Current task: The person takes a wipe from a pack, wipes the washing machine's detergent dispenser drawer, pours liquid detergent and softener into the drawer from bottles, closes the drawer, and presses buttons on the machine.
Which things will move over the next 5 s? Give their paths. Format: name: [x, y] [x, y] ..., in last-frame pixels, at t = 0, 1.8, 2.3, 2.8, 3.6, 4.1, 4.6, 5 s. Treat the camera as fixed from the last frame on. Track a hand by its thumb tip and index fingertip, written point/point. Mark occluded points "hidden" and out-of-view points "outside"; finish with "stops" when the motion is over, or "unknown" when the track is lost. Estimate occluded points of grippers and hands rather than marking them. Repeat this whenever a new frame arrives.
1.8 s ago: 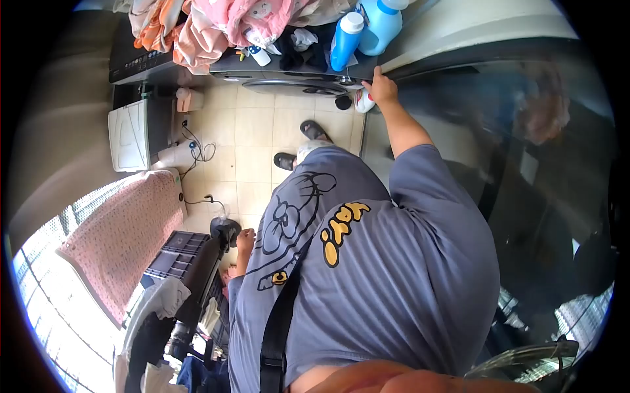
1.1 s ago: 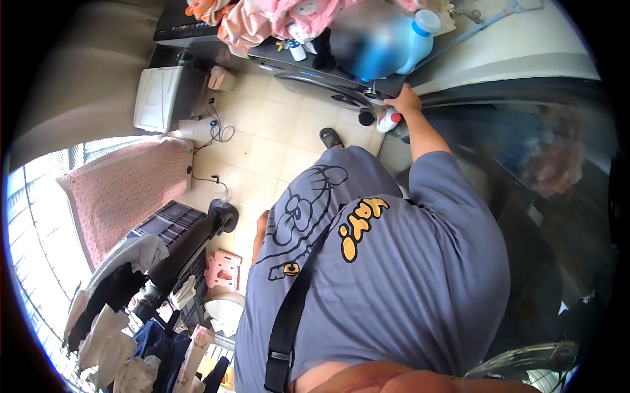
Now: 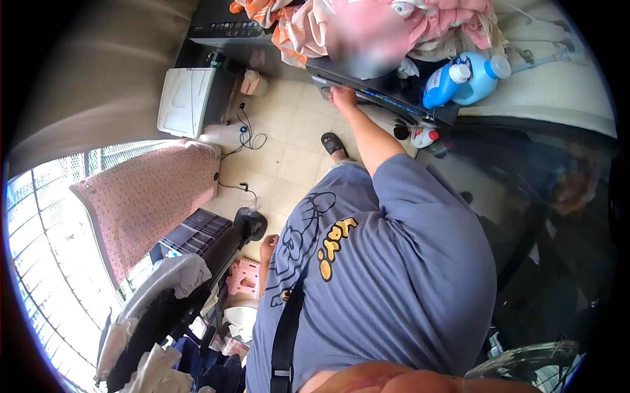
washing machine detergent drawer: [328, 80] [322, 95] [322, 95] [322, 95] [322, 95] [322, 95] [322, 95] hidden
right hand: [332, 89]/[334, 87] [317, 107]/[323, 112] [309, 140]/[311, 141] [373, 130]/[376, 131] [268, 127]/[272, 127] [258, 152]/[263, 150] [272, 161]/[276, 159] [261, 230]/[263, 227]

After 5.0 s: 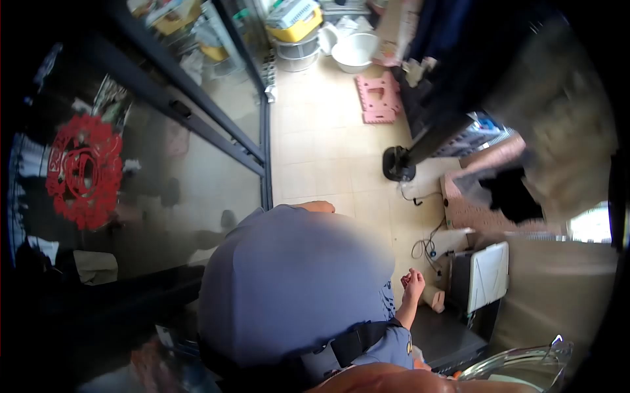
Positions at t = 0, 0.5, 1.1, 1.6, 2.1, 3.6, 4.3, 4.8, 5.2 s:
sliding glass door with red decal: [128, 187] [128, 187] [118, 140] [109, 155] [119, 203] [96, 193] stops
teal pack of wet wipes: hidden hidden [156, 9] hidden hidden [150, 15] [117, 59] [154, 95] [173, 101]
left hand: [331, 219]/[330, 218] [254, 157]/[254, 159] [188, 88]/[183, 94] [185, 92]/[187, 101] [182, 128]/[181, 133] [151, 23]/[146, 25] [121, 76]/[119, 67] [164, 97]/[158, 91] [181, 98]/[177, 90]
right hand: [413, 268]/[411, 272] [334, 152]/[336, 156] [292, 85]/[296, 89] [256, 92]/[260, 94] [234, 107]/[238, 108] [230, 72]/[234, 74] [215, 81]/[219, 84] [167, 70]/[165, 72] [172, 92]/[167, 94]

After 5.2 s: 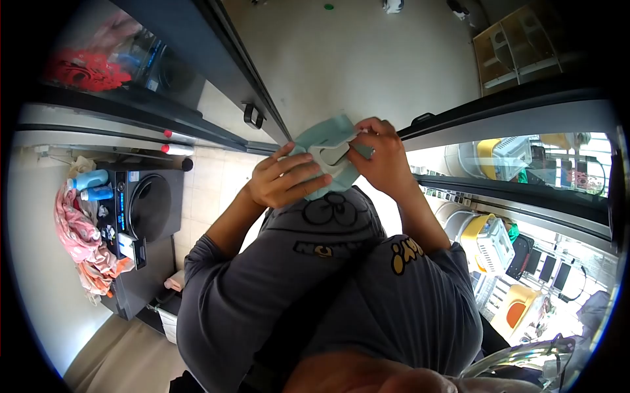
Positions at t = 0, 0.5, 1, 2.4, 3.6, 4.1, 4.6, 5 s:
teal pack of wet wipes: [325, 155] [332, 152] [328, 137] [331, 133] [358, 119] [367, 105] [360, 84] [536, 64]
white wet wipe: [340, 152] [377, 150] [362, 147] [345, 149] [394, 146] [408, 161] [420, 173] [428, 182]
left hand: [318, 177]/[329, 178] [310, 178]/[320, 176] [314, 165]/[323, 163] [336, 153]/[334, 99] [366, 103]/[359, 90] [378, 114]/[366, 74] [343, 69]/[345, 64] [512, 40]/[511, 41]
right hand: [354, 148]/[353, 140] [414, 128]/[403, 126] [352, 146]/[352, 137] [331, 152]/[331, 141] [371, 149]/[390, 126] [373, 138]/[379, 131] [395, 149]/[405, 125] [422, 182]/[423, 172]

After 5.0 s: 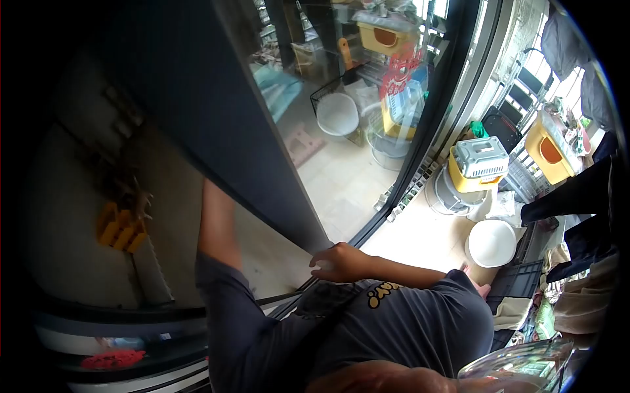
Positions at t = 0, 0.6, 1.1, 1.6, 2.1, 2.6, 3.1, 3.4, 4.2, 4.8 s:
sliding glass door with red decal: [133, 348] [133, 348] [133, 348] [134, 344] [147, 341] [170, 317] [212, 291] [202, 259] [202, 259] hidden
teal pack of wet wipes: [274, 92] [340, 71] hidden hidden hidden hidden hidden hidden hidden hidden
white wet wipe: [323, 266] [339, 243] [329, 266] [293, 309] [299, 304] [311, 306] [316, 304] [291, 362] outside outside
left hand: [241, 120]/[248, 114] [336, 78]/[317, 70] [254, 246]/[247, 243] [221, 322]/[227, 331] [233, 313]/[237, 320] [271, 292]/[267, 287] [288, 292]/[277, 292] [275, 364]/[278, 346] outside outside
right hand: [317, 273]/[314, 266] [337, 249]/[336, 243] [328, 280]/[321, 278] [290, 323]/[288, 320] [298, 310]/[294, 308] [318, 311]/[311, 305] [321, 303]/[311, 303] [285, 363]/[284, 367] outside outside

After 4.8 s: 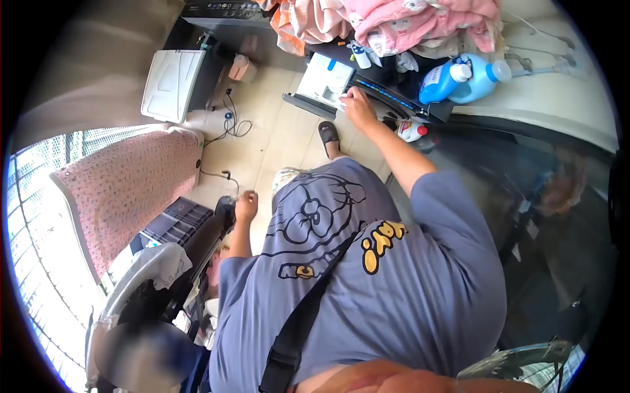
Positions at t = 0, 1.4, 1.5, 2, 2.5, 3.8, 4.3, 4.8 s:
white wet wipe: [342, 101] [313, 74] [304, 89] [325, 66] [328, 93] [335, 84] [329, 94] [326, 94]
left hand: [256, 193]/[253, 194] [271, 209]/[269, 210] [271, 212]/[269, 211] [269, 212]/[267, 211] [273, 215]/[271, 213] [269, 213]/[266, 212] [272, 217]/[268, 214] [273, 212]/[270, 209]
right hand: [344, 105]/[342, 102] [314, 80]/[313, 77] [305, 95]/[305, 94] [328, 77]/[331, 74] [332, 104]/[329, 99] [339, 88]/[336, 83] [334, 101]/[331, 97] [334, 100]/[335, 98]

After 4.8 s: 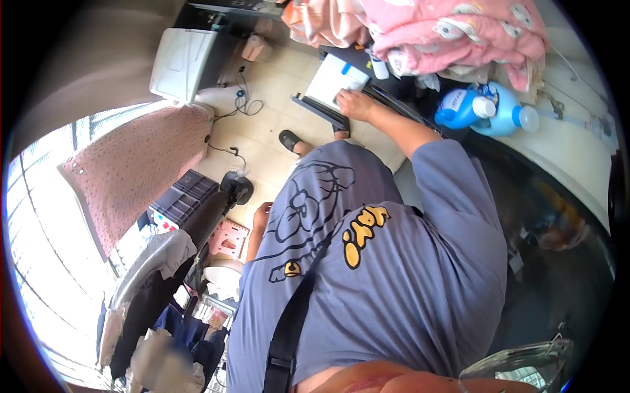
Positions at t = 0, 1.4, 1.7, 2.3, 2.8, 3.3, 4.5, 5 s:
white wet wipe: [337, 99] [336, 103] [346, 105] [335, 88] [326, 101] [350, 121] [334, 113] [330, 113]
right hand: [345, 107]/[346, 104] [336, 105]/[332, 102] [351, 112]/[348, 113] [338, 94]/[337, 93] [331, 103]/[325, 98] [355, 124]/[353, 124] [335, 114]/[335, 110] [333, 114]/[334, 111]

